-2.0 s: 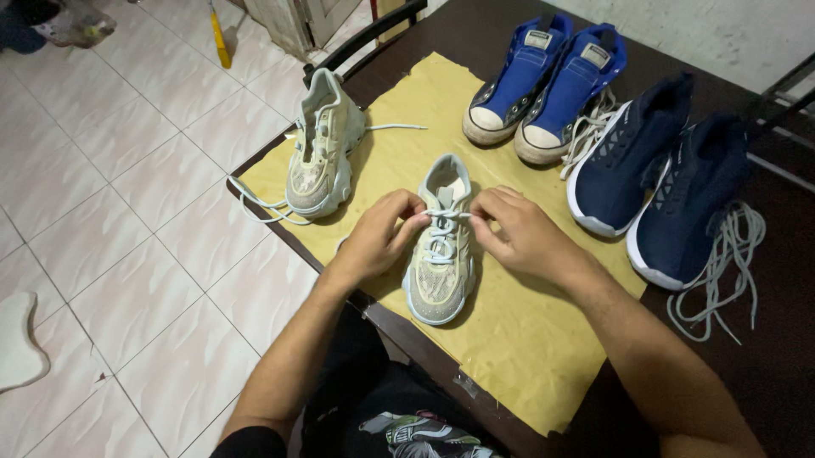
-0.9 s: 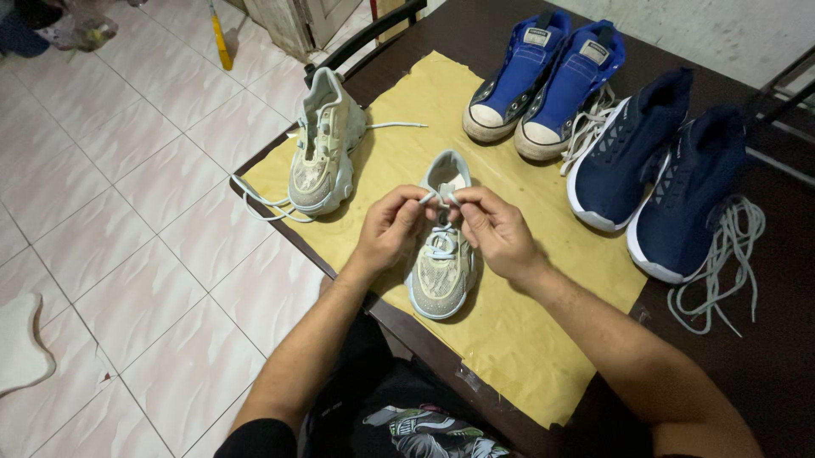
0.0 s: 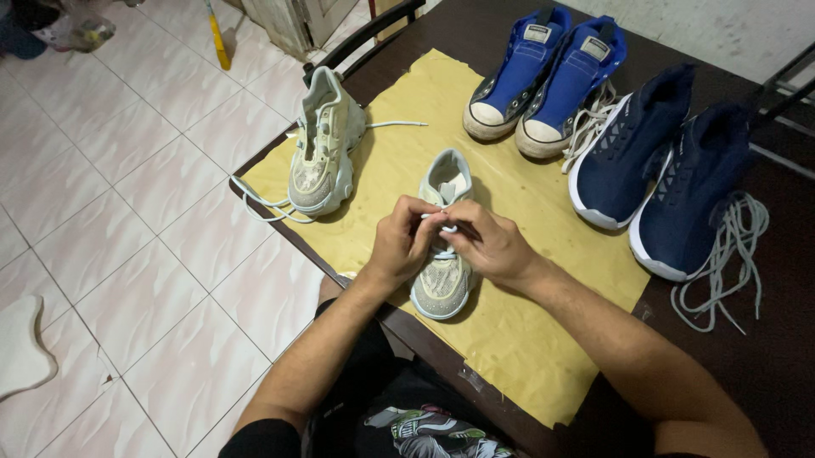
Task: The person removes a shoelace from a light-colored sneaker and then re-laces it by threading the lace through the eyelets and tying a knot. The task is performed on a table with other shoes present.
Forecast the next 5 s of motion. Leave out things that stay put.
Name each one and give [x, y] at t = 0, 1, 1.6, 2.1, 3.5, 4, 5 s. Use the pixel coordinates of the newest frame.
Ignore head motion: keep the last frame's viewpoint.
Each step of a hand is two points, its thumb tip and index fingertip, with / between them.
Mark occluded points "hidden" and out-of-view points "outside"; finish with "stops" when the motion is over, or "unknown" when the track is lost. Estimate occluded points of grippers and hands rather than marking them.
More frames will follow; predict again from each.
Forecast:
beige sneaker with light blue sole: [442, 249] [442, 249] [442, 249] [442, 249] [446, 237] [433, 159] [418, 78]
light blue shoelace: [444, 224] [451, 215] [443, 217] [437, 209] [444, 211] outside outside
left hand: [439, 216]/[431, 209] [437, 215]/[436, 204] [424, 204]/[432, 200] [391, 189]/[401, 192] [453, 270]/[414, 194] [438, 187]/[403, 99] [421, 91]/[390, 36]
right hand: [446, 236]/[448, 216] [448, 227]/[445, 208] [451, 217]/[457, 204] [485, 215]/[484, 204] [461, 208]/[461, 203] [481, 155]/[479, 130] [441, 209]/[436, 203]

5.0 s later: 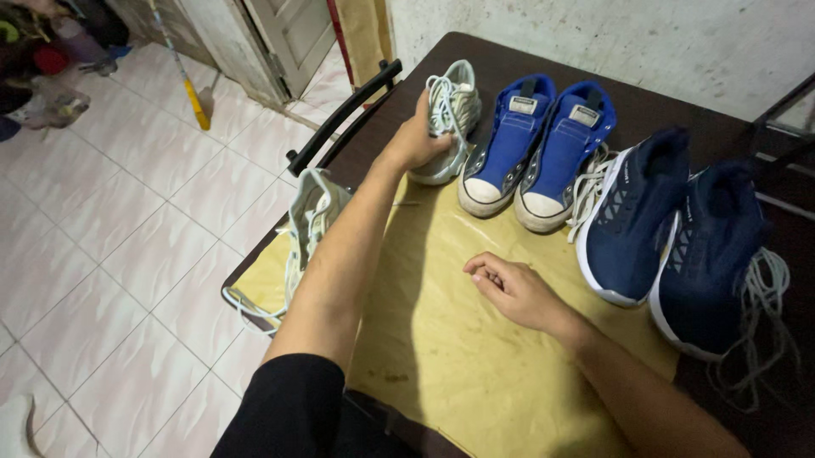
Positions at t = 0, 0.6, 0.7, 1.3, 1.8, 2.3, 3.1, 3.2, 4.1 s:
beige sneaker with light blue sole: [448, 122] [500, 99] stops
beige sneaker with light blue sole: [309, 223] [309, 223] [309, 223] [337, 199] [444, 258] [477, 298] stops
light blue shoelace: [255, 312] [255, 312] [255, 312] [255, 312] [355, 213] [392, 278] [470, 318] [474, 287] [501, 288]
left hand: [455, 142]/[423, 84] [308, 217]/[317, 187] [320, 220]/[323, 192] [372, 217]/[323, 155] [341, 254]/[330, 228] [375, 235]/[371, 227] [383, 231]/[396, 246] [414, 214]/[427, 229] [431, 172]/[441, 169]
right hand: [476, 280]/[471, 272] [464, 264]/[461, 248] [439, 230]/[437, 214] [377, 177]/[390, 146] [457, 246]/[469, 186] [480, 261]/[497, 182] [641, 263]/[658, 234] [576, 281]/[571, 257] [505, 278]/[495, 289]

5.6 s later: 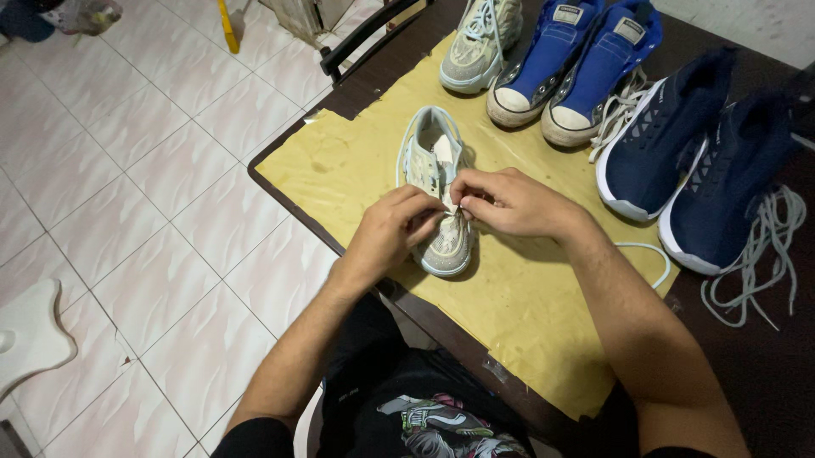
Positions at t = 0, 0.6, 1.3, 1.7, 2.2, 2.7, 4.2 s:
right hand: [463, 205]/[457, 201] [465, 205]/[456, 201] [472, 212]/[457, 202] [471, 214]/[456, 202] [468, 214]/[454, 201] [464, 215]/[451, 201] [462, 220]/[469, 216]

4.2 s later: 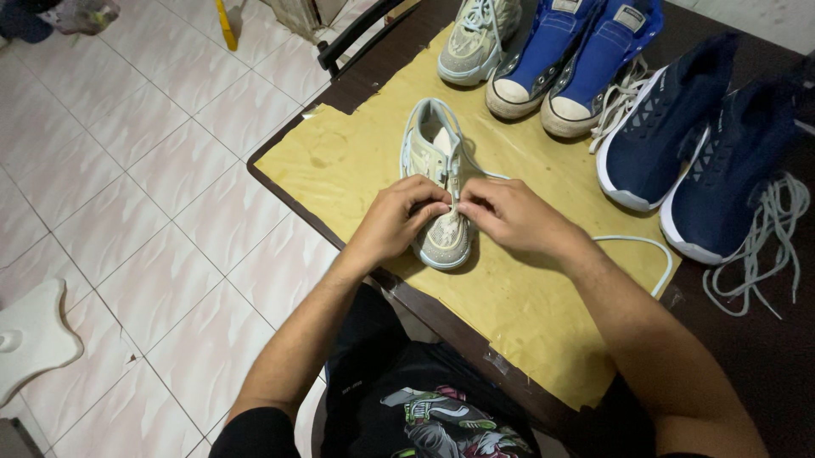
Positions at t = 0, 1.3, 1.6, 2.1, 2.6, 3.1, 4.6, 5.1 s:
beige sneaker with light blue sole: [436, 182] [436, 182] [436, 182] [469, 189] [442, 190] [424, 196] [414, 178] [414, 178]
light blue shoelace: [453, 204] [433, 163] [463, 195] [560, 208] [467, 201] [574, 207] [429, 247] [410, 227]
right hand: [460, 212]/[467, 209] [506, 199]/[508, 188] [485, 208]/[491, 202] [661, 223]/[648, 240] [462, 213]/[480, 202] [717, 209]/[702, 219] [441, 247]/[442, 244] [422, 229]/[429, 217]

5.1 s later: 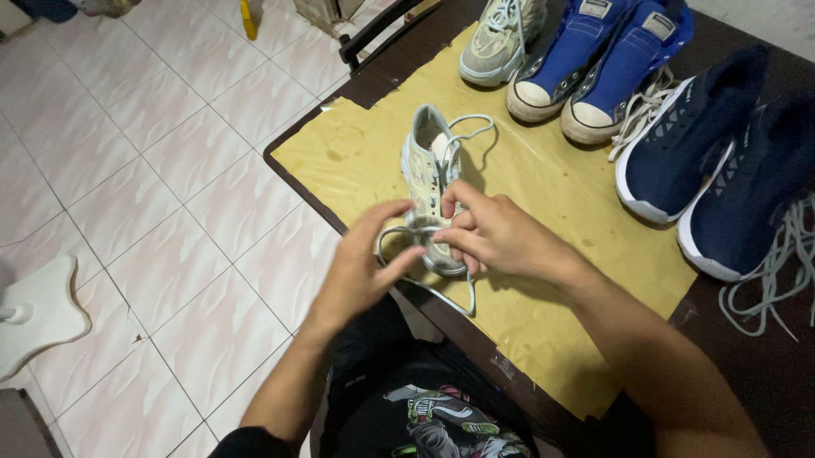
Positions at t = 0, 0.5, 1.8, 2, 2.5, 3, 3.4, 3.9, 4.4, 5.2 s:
beige sneaker with light blue sole: [433, 182] [433, 182] [432, 192] [432, 193] [432, 193] [432, 191] [440, 196] stops
light blue shoelace: [427, 232] [436, 227] [441, 227] [448, 211] [482, 199] [434, 219] [475, 182] [514, 168] [449, 110] [456, 151]
left hand: [414, 244]/[403, 206] [415, 230]/[413, 218] [444, 243]/[422, 212] [442, 240]/[422, 212] [438, 236]/[424, 213] [436, 232]/[436, 200] [452, 269]/[437, 192] [445, 236]/[432, 173] [476, 74]/[461, 40] [463, 153]/[484, 122]
right hand: [439, 235]/[446, 223] [452, 207]/[451, 207] [437, 214]/[433, 211] [459, 189]/[454, 192] [591, 87]/[589, 88] [443, 219]/[444, 208] [544, 124]/[544, 129] [635, 61]/[637, 73] outside [426, 270]/[452, 171]

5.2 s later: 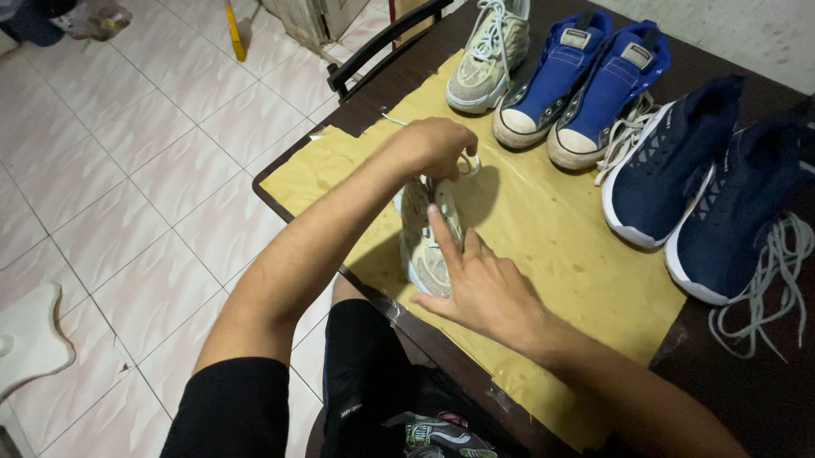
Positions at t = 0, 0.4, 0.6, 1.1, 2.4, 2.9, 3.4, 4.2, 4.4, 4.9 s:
beige sneaker with light blue sole: [429, 233] [466, 219] [497, 233] [516, 242] [451, 242] stops
light blue shoelace: [446, 178] [425, 123] [409, 121] [413, 159] [457, 211] [457, 263] [454, 258] [455, 226] [452, 218] [450, 204]
left hand: [452, 180]/[472, 150] [388, 21]/outside [330, 27]/[320, 4] [326, 116]/[310, 104] [434, 229]/[435, 197] [439, 224]/[439, 203] [436, 221]/[437, 197] [454, 180]/[462, 176] [453, 179]/[473, 171] [437, 171]/[442, 164]
right hand: [417, 299]/[442, 201] [509, 286]/[506, 181] [544, 293]/[530, 183] [572, 305]/[554, 203] [460, 290]/[471, 257] [474, 289]/[473, 287] [455, 283]/[454, 267] [452, 303]/[484, 257] [453, 302]/[481, 262] [461, 309]/[480, 241]

